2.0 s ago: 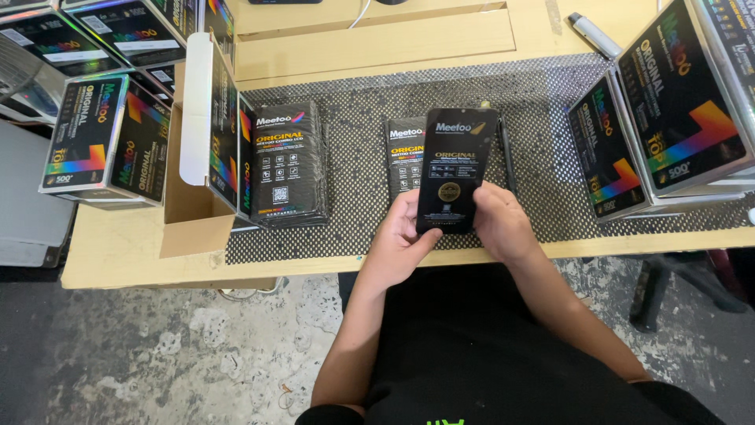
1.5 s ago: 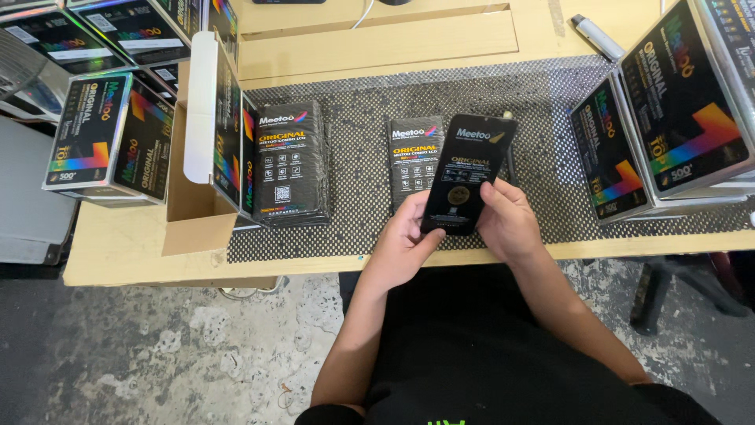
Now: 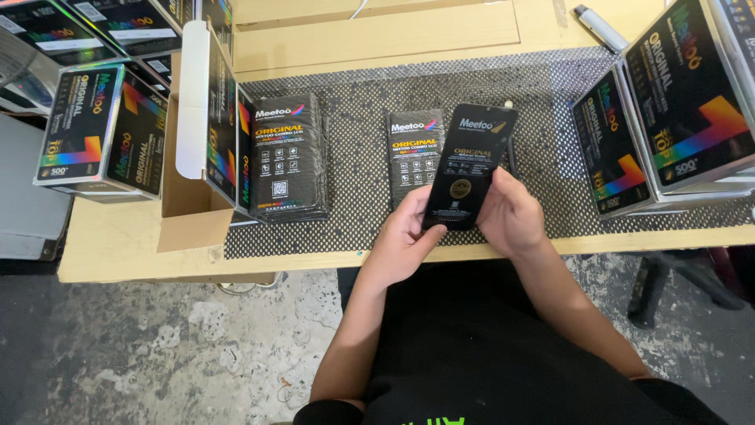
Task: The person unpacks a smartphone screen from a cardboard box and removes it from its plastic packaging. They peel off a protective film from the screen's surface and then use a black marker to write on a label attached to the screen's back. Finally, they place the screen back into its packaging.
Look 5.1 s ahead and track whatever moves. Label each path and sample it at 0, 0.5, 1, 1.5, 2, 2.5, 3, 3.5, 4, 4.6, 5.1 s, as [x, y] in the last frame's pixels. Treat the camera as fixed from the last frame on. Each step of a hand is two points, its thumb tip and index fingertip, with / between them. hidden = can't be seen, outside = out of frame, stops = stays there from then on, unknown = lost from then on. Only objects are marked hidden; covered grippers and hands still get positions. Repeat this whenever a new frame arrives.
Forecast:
smartphone screen with orange flex cable: [470, 168] [469, 169] [454, 161] [445, 150] [425, 161] [422, 156] [425, 160] [423, 165] [424, 178] stops
black marker pen: [513, 153] [513, 153] [513, 153] [513, 153] [513, 153] [513, 153] [513, 153] [513, 153] [509, 144] [525, 140] [525, 150]
left hand: [447, 227]/[444, 181] [446, 226]/[443, 180] [442, 221]/[433, 176] [439, 213]/[413, 164] [436, 217]/[427, 169] [417, 200]/[409, 153] [403, 193]/[401, 173] [412, 208]/[407, 194] [412, 223]/[418, 209] [413, 222]/[421, 210] [418, 225]/[423, 212]
right hand: [498, 172]/[467, 158] [496, 143]/[489, 124] [491, 166]/[465, 131] [456, 193]/[446, 182] [433, 213]/[437, 173] [428, 217]/[436, 169] [430, 215]/[442, 159] [441, 221]/[449, 166] [500, 178]/[511, 146] [514, 170]/[541, 105] [510, 181]/[576, 102]

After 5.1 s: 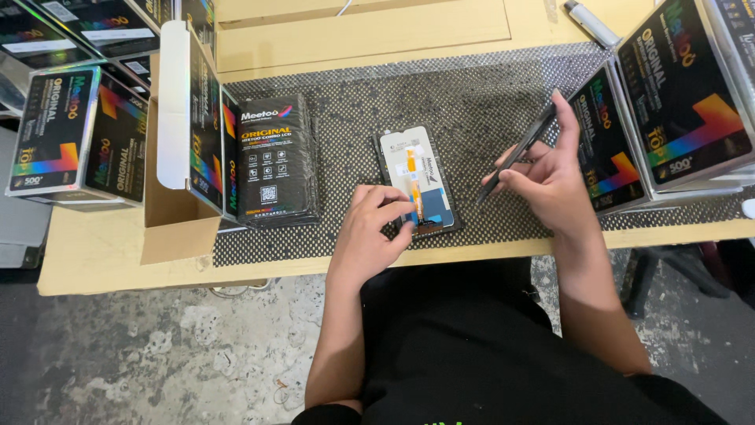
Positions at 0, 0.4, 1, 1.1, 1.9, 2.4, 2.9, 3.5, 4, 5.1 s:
black marker pen: [519, 150] [539, 146] [465, 150] [472, 141] [468, 137] stops
right hand: [504, 179]/[568, 98] [499, 167]/[525, 102] [419, 167]/[421, 151] [418, 162]/[421, 147] [420, 161]/[428, 152] stops

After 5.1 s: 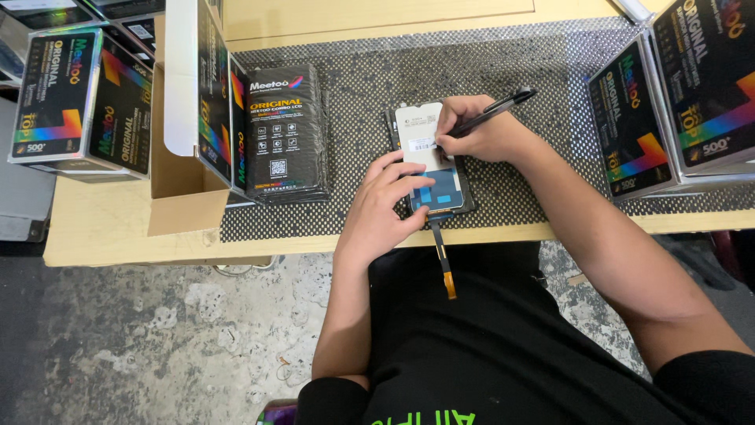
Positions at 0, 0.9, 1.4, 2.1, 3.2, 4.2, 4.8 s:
black marker pen: [486, 114] [489, 115] [494, 114] [507, 95] [507, 132] [554, 114] [550, 126]
left hand: [424, 211]/[433, 184] [425, 210]/[434, 183] [425, 210]/[434, 184] [423, 210]/[432, 183] [412, 225]/[435, 183] [425, 226]/[436, 184] [425, 220]/[435, 184]
right hand: [432, 140]/[441, 131] [434, 141]/[444, 131] [434, 142]/[441, 133] [447, 114]/[460, 121] [500, 155]/[502, 104] [522, 133]/[534, 97] [535, 150]/[544, 118]

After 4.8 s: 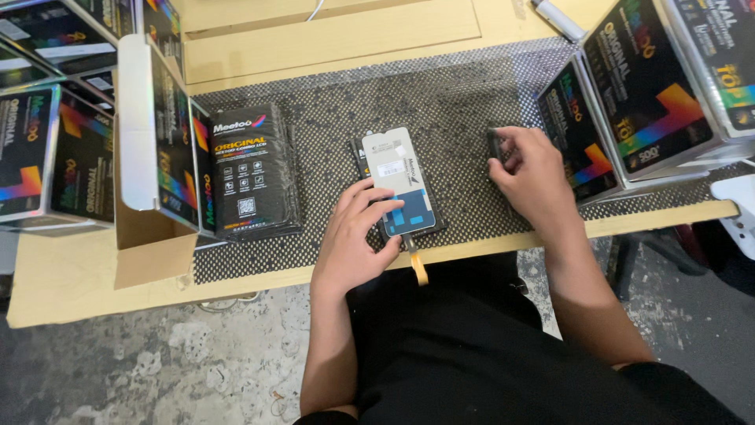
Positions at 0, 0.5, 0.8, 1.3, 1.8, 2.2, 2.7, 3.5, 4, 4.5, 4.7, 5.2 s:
smartphone screen with orange flex cable: [399, 182] [398, 181] [396, 181] [394, 179] [394, 176] [400, 160] [463, 155] [493, 153] [505, 151] [508, 151] [501, 154] [494, 154]
black Meetoo plastic pouch: [360, 158] [360, 158] [360, 158] [360, 158] [360, 158] [360, 158] [360, 158] [372, 204] [374, 215] [377, 225] [378, 229] [399, 230]
black marker pen: [494, 146] [474, 144] stops
left hand: [396, 241]/[402, 205] [395, 236]/[401, 206] [393, 230]/[394, 204] [393, 226]/[377, 183] [390, 225]/[378, 174] [405, 217]/[398, 163] [457, 235]/[458, 190] [366, 229]/[387, 208] [409, 243]/[384, 173] [413, 251]/[382, 172] [414, 256]/[393, 179] [430, 263]/[407, 178]
right hand: [495, 163]/[499, 132] [472, 158]/[474, 130] [432, 206]/[429, 176] [417, 217]/[418, 185] [417, 221]/[413, 191] [424, 215]/[422, 174] [460, 200]/[453, 174] [479, 189]/[486, 164] [485, 188]/[500, 167] [488, 191]/[504, 166] [481, 196]/[496, 171] [466, 194]/[481, 164]

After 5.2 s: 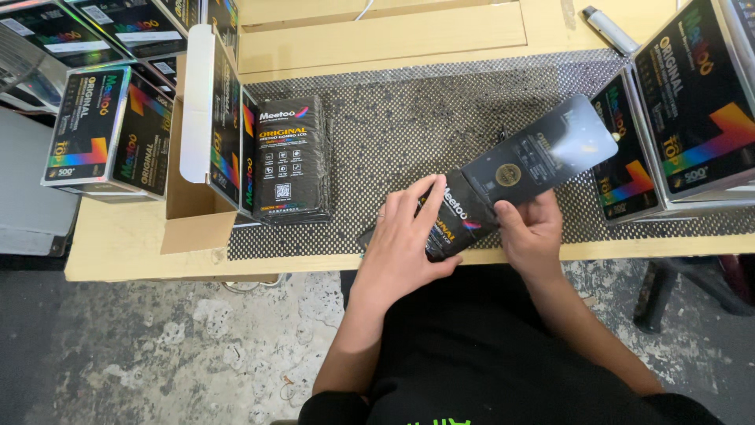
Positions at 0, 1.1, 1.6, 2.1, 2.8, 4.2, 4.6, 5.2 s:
black Meetoo plastic pouch: [434, 224] [466, 211] [550, 151] [608, 146] [586, 148] [546, 205] stops
black Meetoo plastic pouch: [289, 157] [289, 157] [289, 157] [289, 157] [289, 157] [302, 183] [349, 204] [449, 205]
left hand: [457, 264]/[443, 178] [470, 255]/[433, 170] [508, 215]/[455, 148] [550, 224]/[543, 177] [551, 217]/[544, 186] [296, 230]/[295, 229] [331, 244]/[321, 255] [399, 227]/[394, 176]
right hand: [500, 200]/[518, 171] [479, 243]/[489, 179] [513, 241]/[523, 187] [565, 223]/[587, 184] [555, 240]/[588, 183] [457, 255]/[456, 260] [457, 254]/[450, 248] [516, 217]/[530, 218]

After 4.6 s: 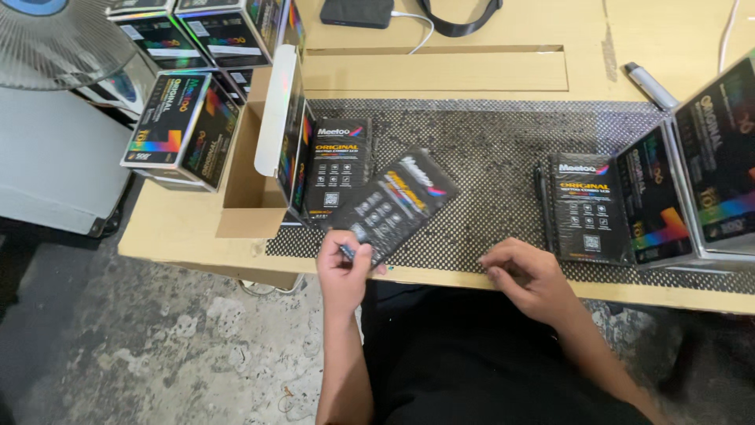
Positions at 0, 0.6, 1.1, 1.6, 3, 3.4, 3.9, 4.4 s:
black Meetoo plastic pouch: [392, 209] [486, 222] [485, 227] [484, 236] [455, 191] [467, 197] [474, 195] [474, 201]
smartphone screen with orange flex cable: hidden hidden hidden hidden [614, 211] [608, 213] [600, 218] [594, 220]
left hand: [372, 243]/[361, 252] [437, 235]/[438, 187] [464, 268]/[437, 182] [465, 271]/[440, 191] [443, 230]/[413, 185] [462, 240]/[440, 207] [427, 224]/[445, 208] [429, 234]/[454, 217]
right hand: [488, 269]/[482, 263] [551, 239]/[564, 242] [557, 242]/[550, 234] [549, 261]/[521, 258] [643, 252]/[643, 220] [641, 253]/[641, 221] [637, 256]/[633, 222] [632, 255]/[626, 223]

